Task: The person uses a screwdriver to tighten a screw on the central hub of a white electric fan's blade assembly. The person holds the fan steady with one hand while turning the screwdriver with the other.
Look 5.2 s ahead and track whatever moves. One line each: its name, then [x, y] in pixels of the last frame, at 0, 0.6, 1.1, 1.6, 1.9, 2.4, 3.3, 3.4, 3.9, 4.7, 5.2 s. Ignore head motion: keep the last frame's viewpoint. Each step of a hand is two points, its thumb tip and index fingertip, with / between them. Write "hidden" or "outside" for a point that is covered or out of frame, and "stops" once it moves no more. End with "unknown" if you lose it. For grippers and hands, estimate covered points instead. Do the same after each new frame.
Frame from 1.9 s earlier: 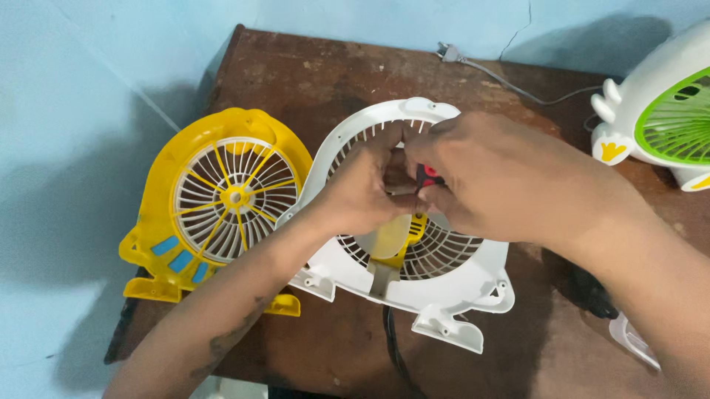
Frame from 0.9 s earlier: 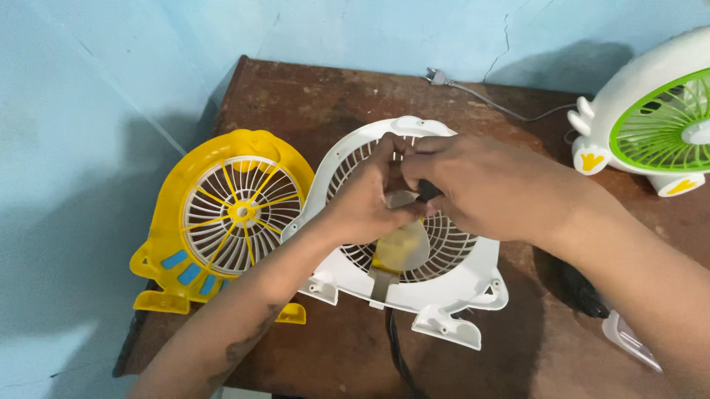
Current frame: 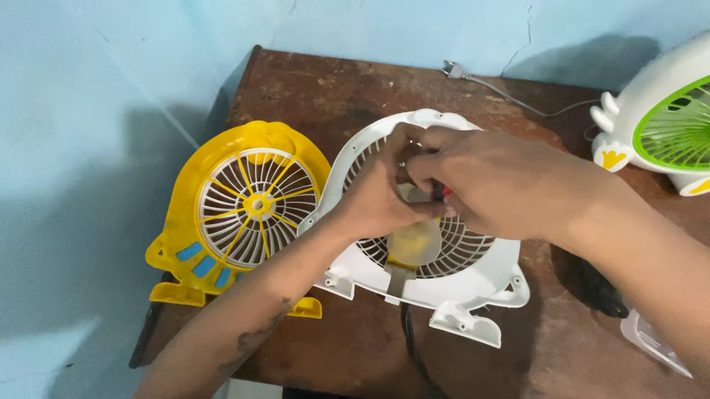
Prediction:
red and black screwdriver: [442, 192] [449, 183] [466, 189] [458, 182] [455, 188] [455, 177] [453, 196] [451, 195] [452, 192] [452, 186] [449, 191]
left hand: [447, 213]/[434, 145] [444, 210]/[431, 160] [455, 209]/[436, 168] [459, 210]/[447, 149] [463, 210]/[444, 158] [448, 212]/[451, 175] [456, 234]/[459, 189] [459, 227]/[462, 186] [447, 218]/[471, 196] [444, 216]/[451, 198] [447, 215]/[450, 192]
right hand: [460, 213]/[433, 189] [452, 200]/[441, 180] [471, 211]/[451, 191] [450, 207]/[450, 180] [461, 209]/[439, 185] [442, 191]/[465, 181] [471, 204]/[450, 194] [470, 206]/[449, 195] [450, 212]/[445, 193] [445, 208]/[438, 176] [460, 208]/[433, 187]

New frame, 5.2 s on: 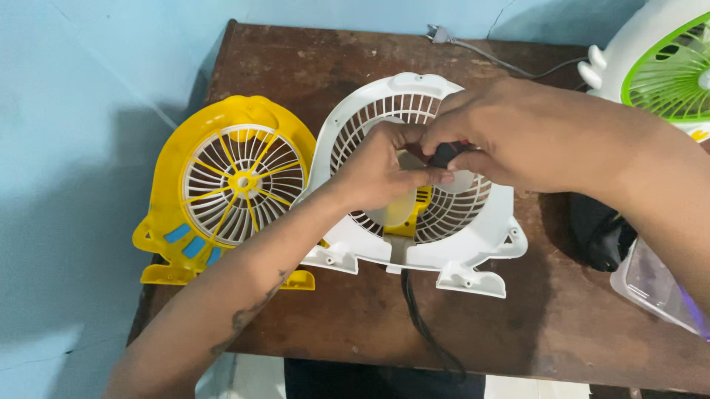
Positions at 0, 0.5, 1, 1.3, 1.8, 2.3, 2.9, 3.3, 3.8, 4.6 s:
left hand: [443, 182]/[445, 158] [443, 181]/[446, 169] [436, 173]/[431, 118] [435, 170]/[433, 118] [456, 180]/[423, 95] [441, 174]/[442, 127] [452, 177]/[434, 110] [439, 175]/[444, 124] [453, 173]/[440, 105] [438, 173]/[444, 125]
right hand: [457, 171]/[428, 151] [452, 167]/[444, 144] [437, 158]/[444, 138] [435, 144]/[453, 135] [448, 166]/[434, 149] [434, 164]/[444, 139] [447, 169]/[440, 149] [445, 169]/[449, 146] [455, 164]/[439, 149] [440, 160]/[464, 140]

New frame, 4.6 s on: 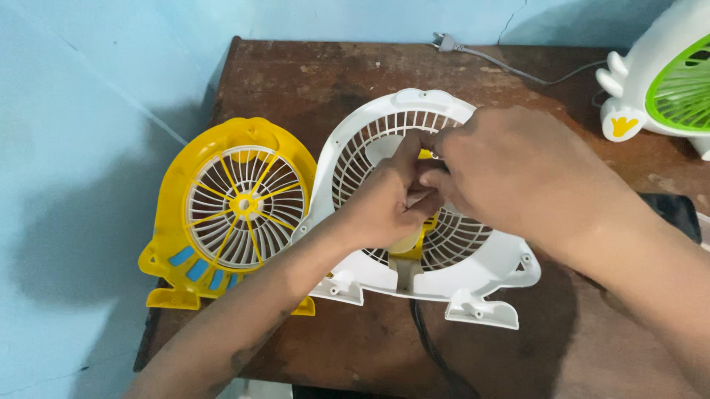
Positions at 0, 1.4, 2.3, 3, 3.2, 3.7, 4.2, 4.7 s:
left hand: [438, 199]/[443, 150] [455, 199]/[442, 176] [452, 195]/[439, 172] [446, 195]/[450, 178] [454, 203]/[450, 182] [449, 196]/[443, 182] [439, 199]/[448, 185] [444, 196]/[442, 180]
right hand: [439, 187]/[463, 166] [458, 191]/[442, 173] [450, 193]/[433, 166] [449, 183]/[473, 171] [447, 206]/[438, 162] [446, 193]/[449, 174] [430, 185]/[440, 157] [447, 187]/[433, 170]

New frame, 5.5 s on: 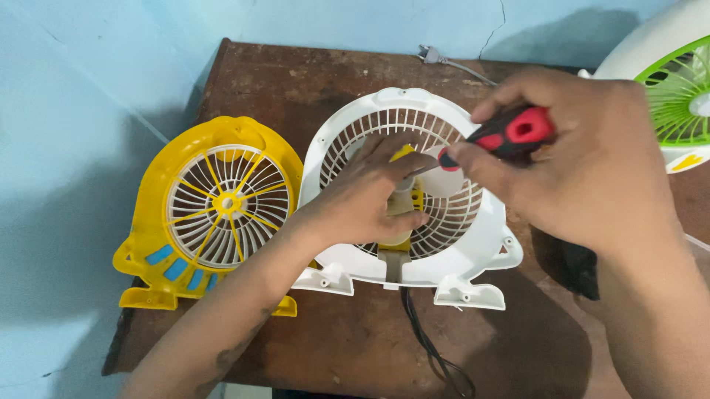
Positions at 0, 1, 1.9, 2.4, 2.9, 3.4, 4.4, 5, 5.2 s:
red and black screwdriver: [488, 140] [519, 169] [482, 219] [616, 233] outside outside outside [538, 191] [543, 196]
white fan housing with blades and motor: [401, 188] [409, 187] [407, 185] [413, 178] [413, 178] [413, 178] [413, 178] [411, 184] [407, 184]
left hand: [421, 221]/[433, 161] [425, 200]/[422, 165] [425, 225]/[426, 161] [463, 257]/[470, 179] [605, 333]/[625, 302] [678, 298]/[662, 300] [513, 253]/[519, 245] [412, 230]/[408, 240] [400, 236]/[405, 245]
right hand: [462, 159]/[488, 129] [553, 136]/[550, 145] [459, 207]/[476, 211] [656, 221]/[647, 220] outside outside outside [496, 185]/[501, 168] [514, 179]/[513, 167]

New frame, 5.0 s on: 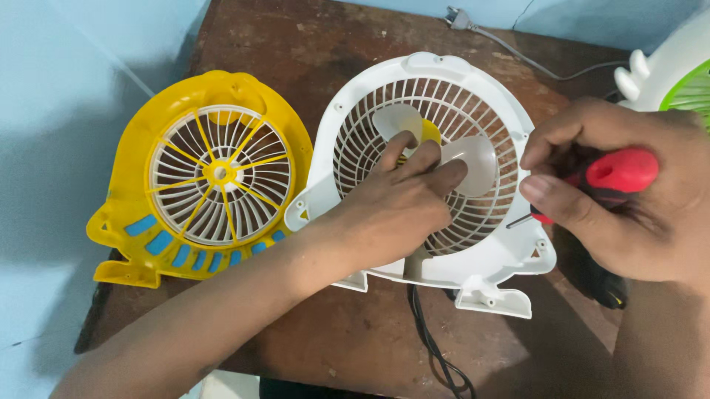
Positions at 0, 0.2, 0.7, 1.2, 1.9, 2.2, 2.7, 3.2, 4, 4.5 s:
red and black screwdriver: [577, 191] [580, 197] [589, 196] [582, 202] [493, 210] [493, 212] [476, 212] [463, 218] [464, 201] [462, 206]
left hand: [419, 221]/[413, 232] [405, 226]/[410, 237] [411, 235]/[421, 241] [408, 240]/[425, 238] [412, 253]/[462, 203] [425, 246]/[465, 189] [414, 227]/[447, 189] [428, 250]/[449, 208] [444, 245]/[463, 192] [439, 245]/[485, 167]
right hand: [526, 179]/[535, 160] [548, 175]/[548, 160] [564, 175]/[559, 163] [562, 173]/[561, 164] [450, 226]/[476, 209] [449, 230]/[477, 207] [433, 225]/[462, 204] [422, 240]/[452, 207] [443, 227]/[454, 189] [451, 229]/[458, 187]

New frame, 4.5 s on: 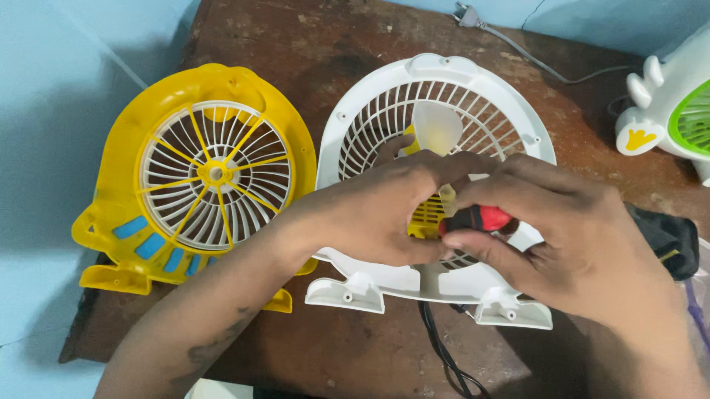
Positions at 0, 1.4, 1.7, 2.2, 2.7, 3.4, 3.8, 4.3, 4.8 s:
red and black screwdriver: [470, 221] [479, 211] [458, 224] [504, 234] [497, 242] [488, 239] [472, 240] [477, 231] [474, 230]
white fan housing with blades and motor: [434, 177] [437, 184] [435, 180] [438, 187] [442, 190] [445, 182] [444, 185] [445, 180] [440, 179]
left hand: [444, 258]/[495, 179] [454, 242]/[508, 152] [437, 249]/[506, 159] [413, 259]/[464, 204] [428, 240]/[471, 200] [437, 241]/[473, 186] [435, 232]/[472, 186] [453, 260]/[484, 193] [455, 242]/[488, 175]
right hand: [458, 245]/[467, 201] [443, 232]/[483, 196] [458, 270]/[448, 205] [511, 259]/[510, 218] [510, 269]/[513, 241] [512, 265]/[519, 244] [496, 277]/[490, 246] [482, 257]/[481, 221] [476, 260]/[468, 209]

